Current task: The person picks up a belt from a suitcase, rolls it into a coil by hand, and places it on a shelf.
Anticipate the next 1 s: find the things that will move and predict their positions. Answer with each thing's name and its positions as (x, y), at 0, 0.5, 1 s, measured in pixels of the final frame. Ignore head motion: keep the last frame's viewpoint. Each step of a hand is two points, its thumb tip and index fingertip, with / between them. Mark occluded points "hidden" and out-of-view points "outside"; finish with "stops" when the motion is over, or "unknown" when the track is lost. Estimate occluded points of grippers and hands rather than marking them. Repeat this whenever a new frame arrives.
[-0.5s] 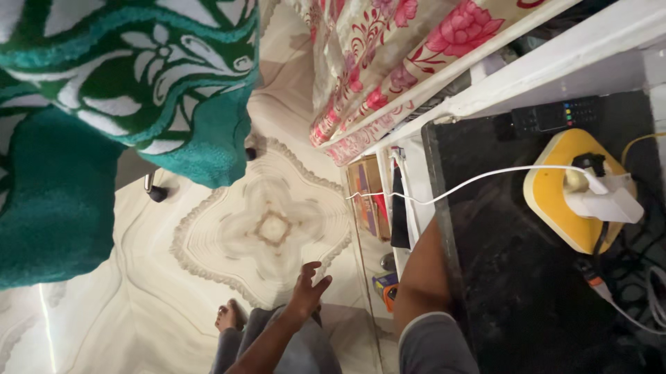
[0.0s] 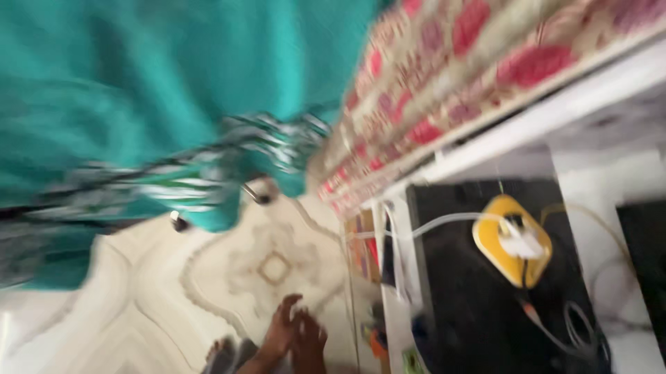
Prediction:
right hand: (291, 327)/(305, 304) (136, 283)/(128, 269) outside

